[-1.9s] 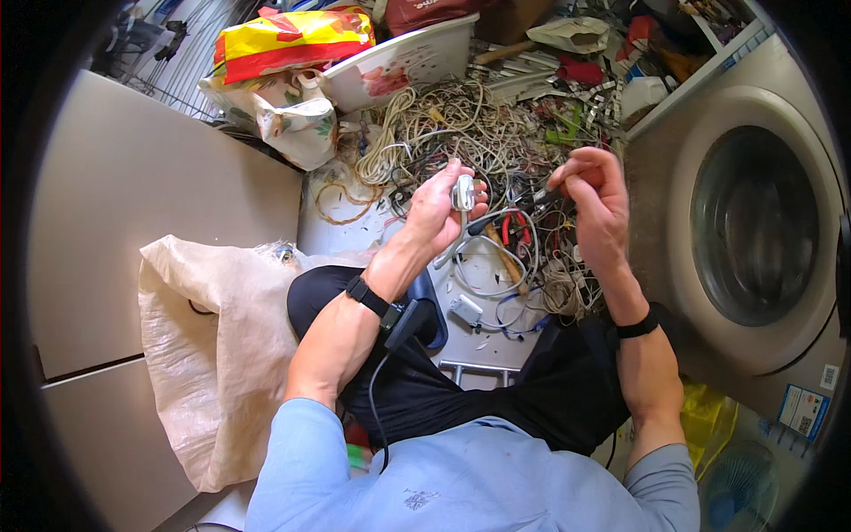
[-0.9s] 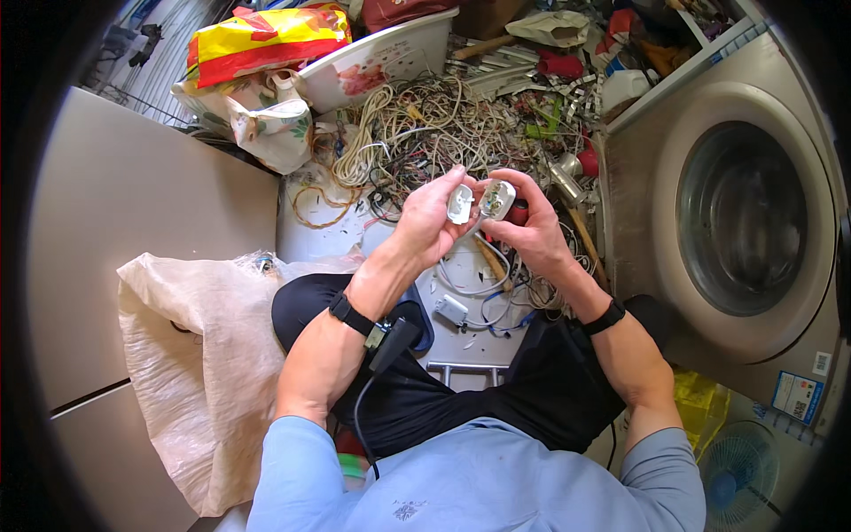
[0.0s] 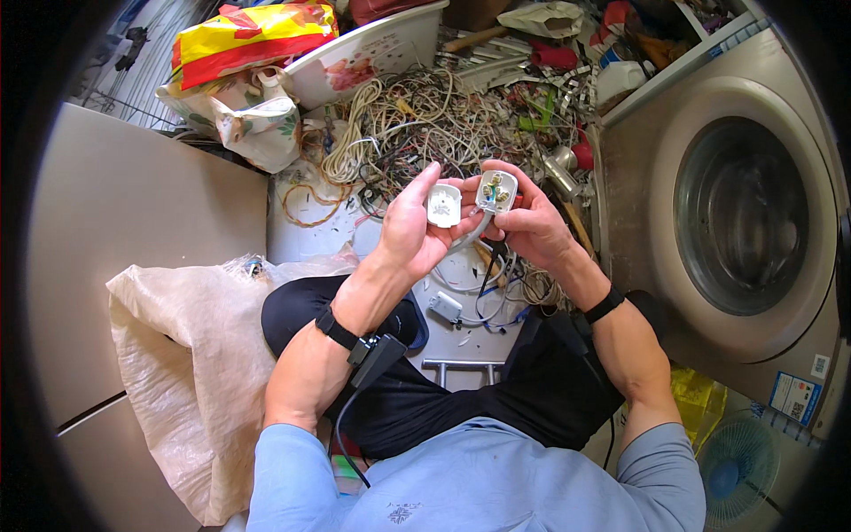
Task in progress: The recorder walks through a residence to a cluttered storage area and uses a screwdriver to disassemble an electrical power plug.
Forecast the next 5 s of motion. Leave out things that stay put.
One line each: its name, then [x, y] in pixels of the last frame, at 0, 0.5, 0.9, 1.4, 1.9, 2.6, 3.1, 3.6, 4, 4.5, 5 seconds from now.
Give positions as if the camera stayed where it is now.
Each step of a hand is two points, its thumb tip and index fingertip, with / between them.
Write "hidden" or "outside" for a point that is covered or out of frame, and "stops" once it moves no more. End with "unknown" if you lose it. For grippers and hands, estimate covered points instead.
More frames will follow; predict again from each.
left hand: [433, 164]/[468, 178] [479, 208]/[475, 184] [478, 213]/[468, 184] [479, 209]/[466, 186] [473, 203]/[464, 187] [478, 210]/[467, 193] [469, 217]/[469, 192] [442, 191]/[477, 189] [451, 195]/[480, 191] [487, 213]/[481, 200] [490, 215]/[490, 206]

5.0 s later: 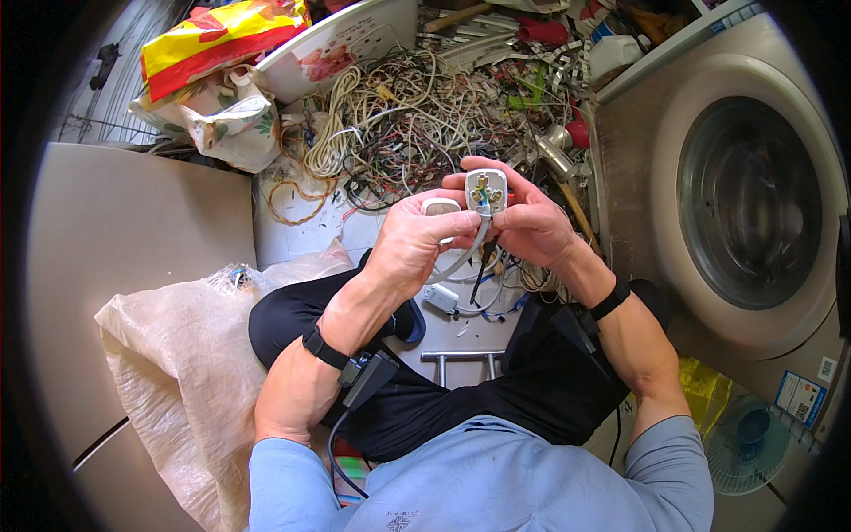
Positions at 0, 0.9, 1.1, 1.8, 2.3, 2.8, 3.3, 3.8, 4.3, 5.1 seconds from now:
white plug base with grey cord: [485, 192] [466, 186] [468, 186] [473, 184] [474, 186] [471, 187] [471, 186] [473, 187] [477, 180] [482, 173]
red and black screwdriver: [492, 241] [500, 233] [505, 235] [516, 215] [516, 215] [508, 229] stops
left hand: [477, 212]/[477, 200] [460, 199]/[461, 199] [461, 197]/[465, 200] [463, 196]/[467, 195] [464, 197]/[469, 196] [463, 200]/[462, 201] [460, 198]/[462, 202] [463, 196]/[465, 203] [467, 199]/[473, 196] [471, 201]/[472, 182]
right hand: [499, 221]/[464, 159] [480, 208]/[470, 187] [482, 207]/[477, 199] [483, 206]/[482, 199] [487, 210]/[483, 204] [485, 211]/[478, 206] [483, 209]/[482, 207] [485, 209]/[485, 208] [492, 203]/[488, 200] unknown

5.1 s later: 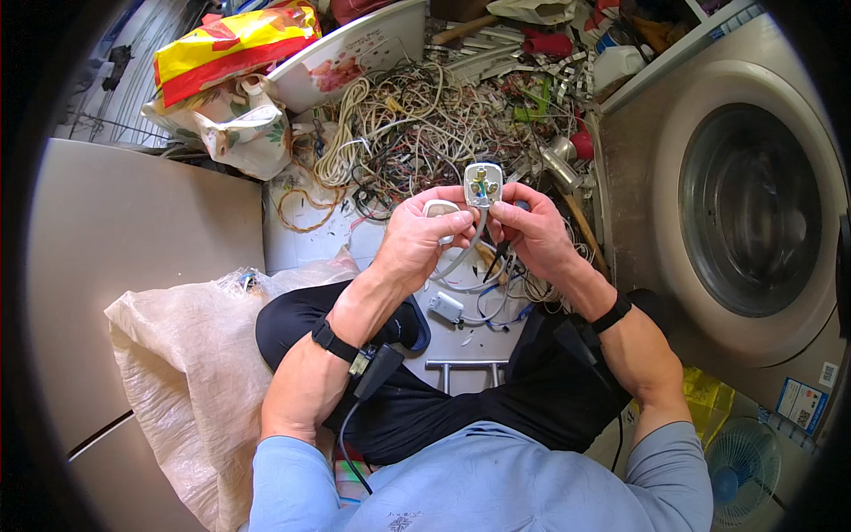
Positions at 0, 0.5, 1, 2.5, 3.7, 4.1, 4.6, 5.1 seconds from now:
white plug base with grey cord: [483, 185] [486, 182] [481, 185] [474, 193] [476, 213] [479, 235] [481, 239] [476, 249]
red and black screwdriver: [507, 238] [507, 237] [505, 238] [507, 238] [525, 229] [530, 252] [530, 253] [527, 258]
left hand: [471, 212]/[474, 194] [472, 211]/[473, 191] [474, 213]/[475, 194] [471, 216]/[472, 214] [474, 219]/[478, 199] [470, 234]/[488, 220] [466, 236]/[488, 223] [466, 238]/[481, 232]

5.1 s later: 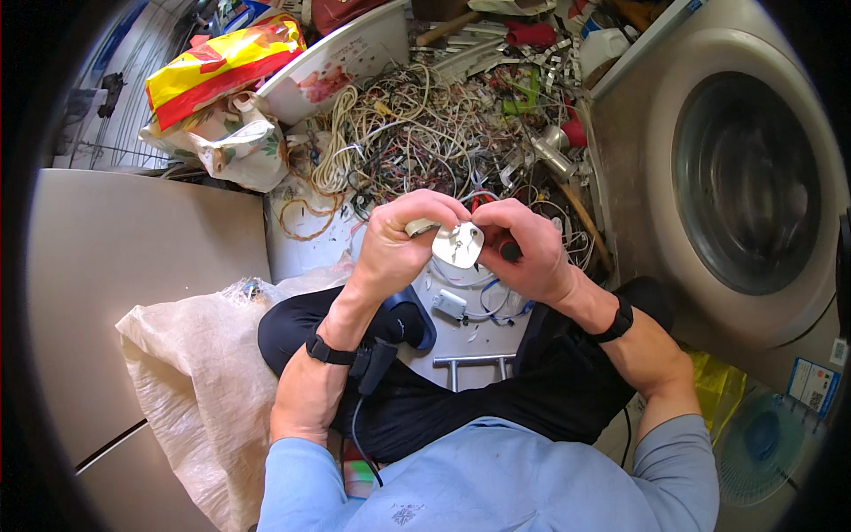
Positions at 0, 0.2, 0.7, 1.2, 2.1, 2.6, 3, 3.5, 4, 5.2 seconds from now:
white plastic plug cover: [418, 227] [417, 236] [421, 249] [424, 244] [440, 227] [440, 229] [445, 232] stops
white plug base with grey cord: [457, 245] [459, 250] [462, 253] [463, 254] [480, 232] [476, 230] [482, 217] [479, 214] stops
red and black screwdriver: [509, 250] [509, 251] [506, 262] [508, 267] [524, 245] [520, 240] [524, 228] [519, 226] [517, 231] [513, 241]
left hand: [447, 234]/[459, 227] [446, 233]/[457, 230] [447, 233]/[457, 234] [450, 234]/[445, 222] [478, 235]/[467, 221] [478, 235]/[467, 220] [481, 235]/[476, 220] [483, 238]/[475, 225] [473, 220]/[472, 225] [469, 227]/[471, 227]
right hand: [477, 247]/[480, 217] [479, 247]/[480, 217] [469, 268]/[477, 224] [472, 274]/[485, 228] [488, 241]/[493, 210] [484, 240]/[486, 224] [490, 229]/[488, 214] [487, 224]/[485, 213] [483, 226]/[482, 214] [484, 215]/[480, 213]

